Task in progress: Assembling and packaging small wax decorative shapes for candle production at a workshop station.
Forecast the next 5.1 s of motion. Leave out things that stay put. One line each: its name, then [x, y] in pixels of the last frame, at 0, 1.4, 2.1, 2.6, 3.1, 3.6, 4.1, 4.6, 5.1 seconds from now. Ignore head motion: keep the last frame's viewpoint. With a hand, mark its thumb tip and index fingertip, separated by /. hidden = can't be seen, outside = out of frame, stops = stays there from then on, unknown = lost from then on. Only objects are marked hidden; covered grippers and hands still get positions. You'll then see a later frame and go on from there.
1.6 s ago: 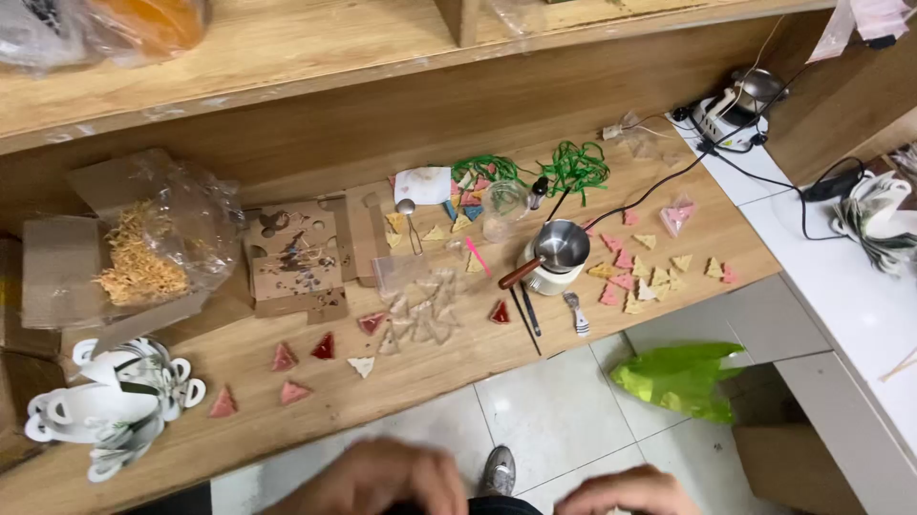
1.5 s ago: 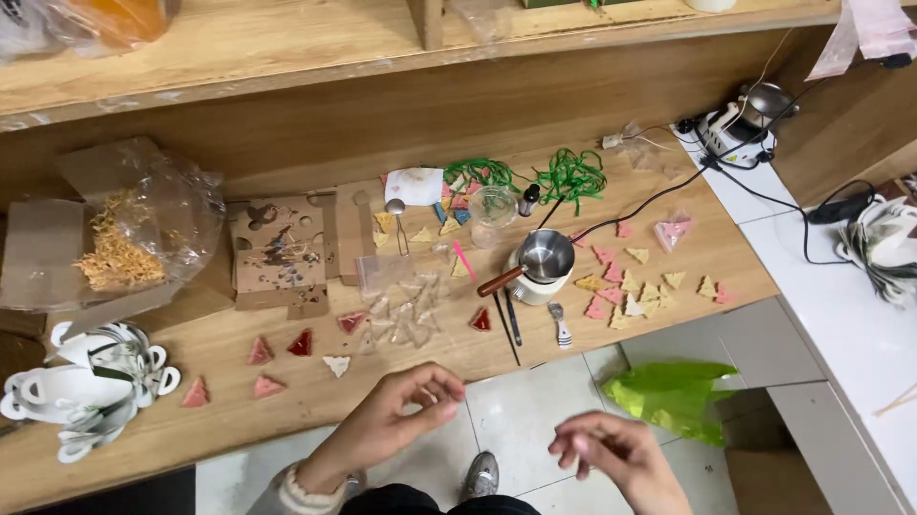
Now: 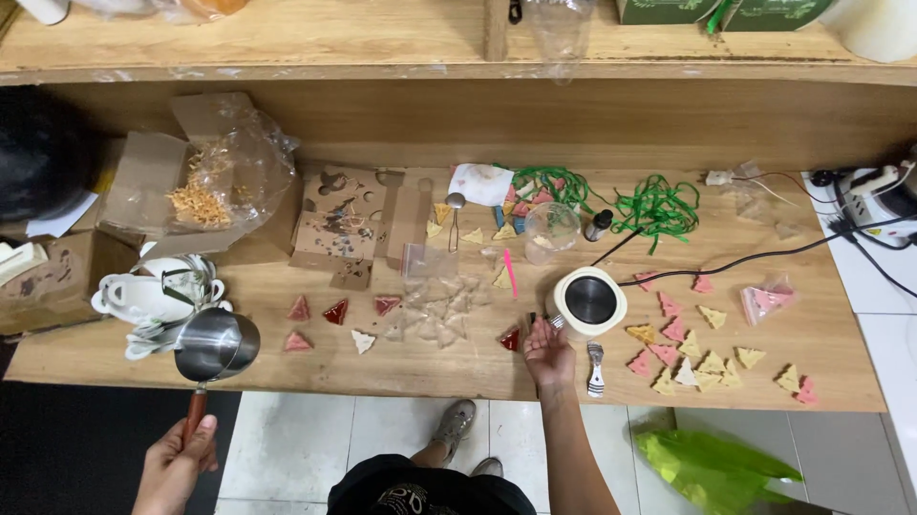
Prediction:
small steel saucepan with wooden handle: [215, 346] [262, 335] [317, 324] [56, 346] [151, 313] [274, 280] [326, 293] [462, 261] [594, 292]
white paper tissue: [481, 183] [481, 183] [481, 183] [481, 183] [481, 183] [478, 186] [467, 175] [640, 274] [576, 316]
left hand: [211, 420]/[216, 437] [251, 410]/[255, 428] [302, 395]/[312, 400] [73, 418]/[82, 431] [135, 389]/[141, 395] [254, 369]/[262, 369] [310, 380]/[312, 385] [412, 320]/[412, 322] [558, 331]/[545, 330]
right hand: [561, 327]/[545, 321] [562, 327]/[547, 328] [613, 277]/[602, 256] [579, 326]/[577, 284] [408, 302]/[412, 296] [472, 223]/[479, 208] [451, 223]/[461, 200] [634, 317]/[654, 302] [620, 367]/[624, 342]

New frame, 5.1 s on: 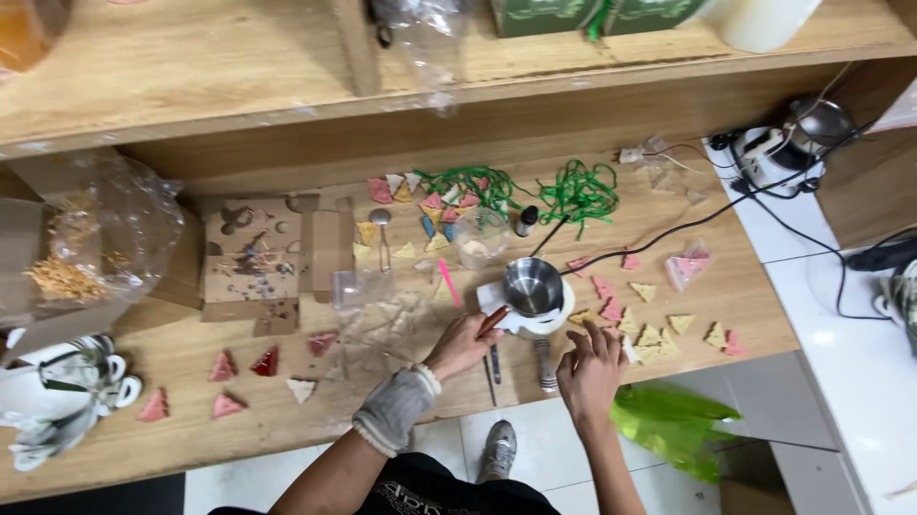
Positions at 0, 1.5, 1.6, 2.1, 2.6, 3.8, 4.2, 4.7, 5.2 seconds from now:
small steel saucepan with wooden handle: [532, 288] [524, 250] [527, 258] [555, 277] [550, 296] [571, 288] stops
white paper tissue: [519, 313] [561, 276] [553, 295] [535, 315] [531, 326] stops
small zip bag of pink wax pieces: [686, 266] [686, 266] [686, 266] [686, 266] [686, 266] [681, 263] [652, 288] [589, 341] [569, 320]
left hand: [504, 332]/[492, 332] [490, 304]/[477, 317] [491, 304]/[478, 317] [516, 309]/[499, 321] [507, 316]/[500, 323] [515, 313]/[484, 299] [514, 338]/[501, 333] [617, 329]/[606, 346] [585, 321]/[587, 340]
right hand: [567, 356]/[567, 330] [567, 313]/[574, 315] [563, 318]/[569, 327] [550, 319]/[553, 338] [572, 343]/[569, 350] [665, 276]/[675, 280] [701, 262]/[706, 260] [608, 348]/[618, 354] [574, 356]/[596, 355]

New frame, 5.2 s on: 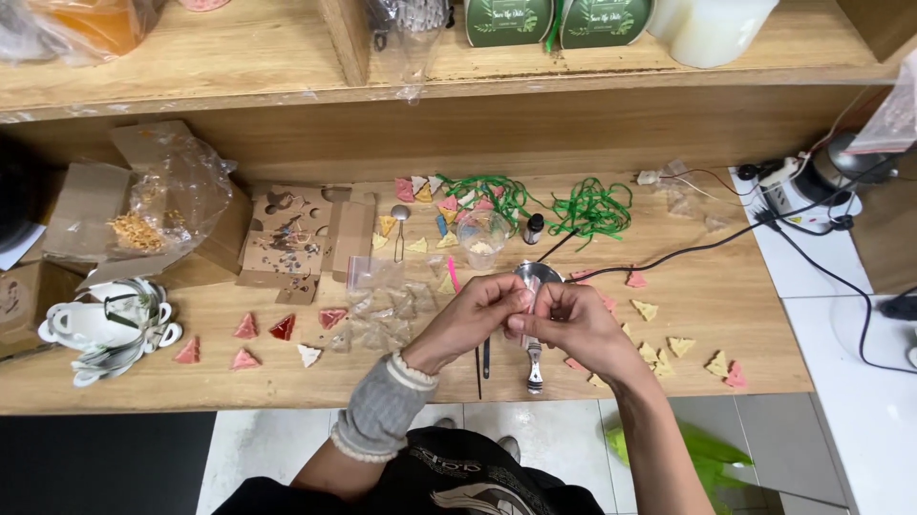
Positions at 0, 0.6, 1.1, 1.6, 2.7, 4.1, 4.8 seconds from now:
small zip bag of pink wax pieces: [529, 300] [526, 293] [528, 263] [519, 247] [474, 298] [519, 266] [550, 277]
left hand: [527, 292]/[529, 310] [530, 269]/[527, 286] [528, 269]/[513, 276] [514, 282]/[487, 286] [494, 318]/[488, 258] [523, 258]/[524, 243] [559, 301]/[554, 272]
right hand: [515, 322]/[535, 325] [536, 284]/[539, 297] [538, 278]/[543, 288] [516, 292]/[526, 293] [502, 295]/[516, 300] [550, 297]/[545, 268] [565, 288]/[556, 268]

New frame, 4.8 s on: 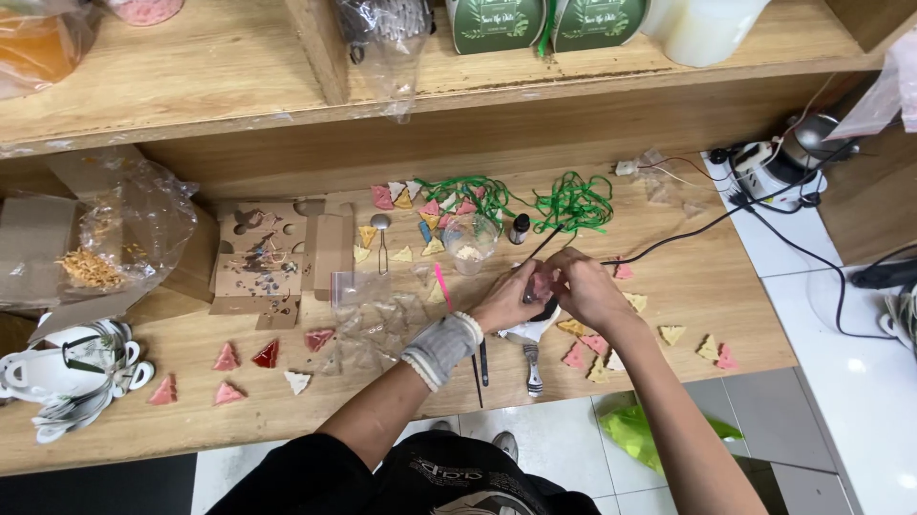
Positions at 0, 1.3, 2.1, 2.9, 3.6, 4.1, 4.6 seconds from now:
small zip bag of pink wax pieces: [540, 285] hidden [465, 405] outside outside outside hidden
left hand: [547, 303]/[540, 275] [561, 297]/[567, 281] [436, 413]/[439, 363] outside outside outside outside
right hand: [554, 292]/[543, 272] [573, 348]/[585, 345] [470, 383]/[463, 373] outside outside outside unknown

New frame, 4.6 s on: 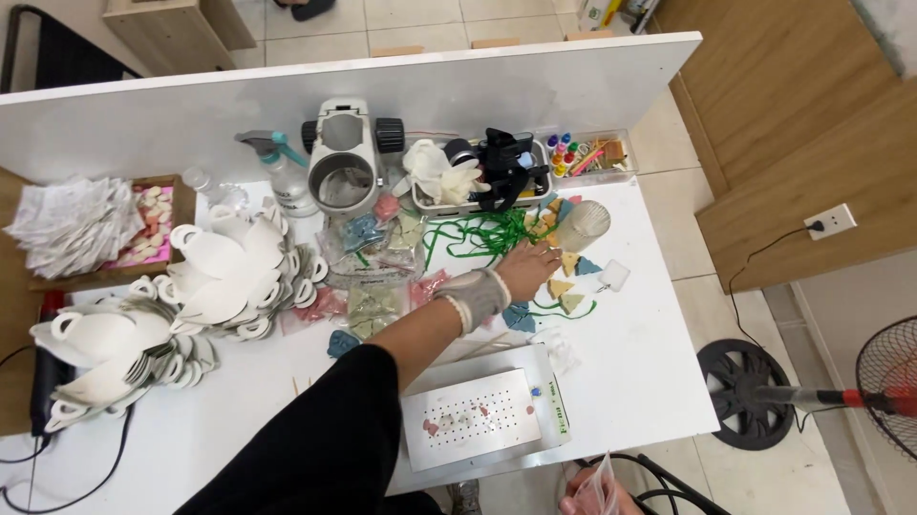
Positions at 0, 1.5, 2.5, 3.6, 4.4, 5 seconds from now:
small zip bag of pink wax pieces: hidden [586, 488] outside outside outside outside
left hand: [533, 283]/[550, 264] [481, 259]/[481, 252] outside outside outside outside

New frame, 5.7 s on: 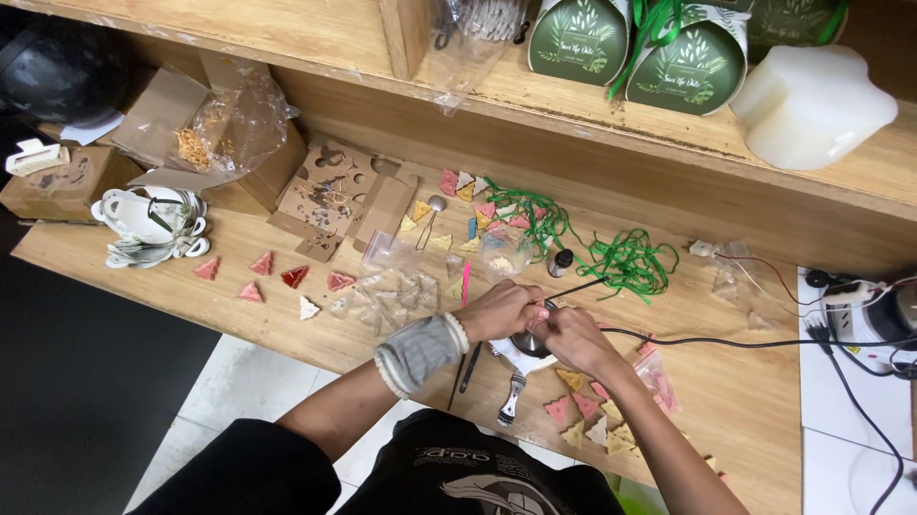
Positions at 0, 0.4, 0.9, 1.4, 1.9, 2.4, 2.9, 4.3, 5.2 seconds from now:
small zip bag of pink wax pieces: [655, 376] [655, 376] [651, 378] [611, 344] [599, 331] [592, 328] [593, 332] [579, 314] [580, 309]
left hand: [545, 312]/[536, 309] [554, 301]/[540, 305] [542, 336]/[551, 329] [574, 351]/[588, 301] [562, 335]/[574, 316] [577, 344]/[570, 318] [561, 353]/[561, 311] [552, 353]/[558, 301] [563, 344]/[563, 283]
right hand: [530, 324]/[556, 341] [536, 320]/[559, 335] [653, 381]/[673, 381] [623, 371]/[638, 354] [596, 362]/[606, 318] [588, 349]/[594, 314] [595, 348]/[601, 316] [597, 341]/[582, 309] [580, 324]/[585, 304]

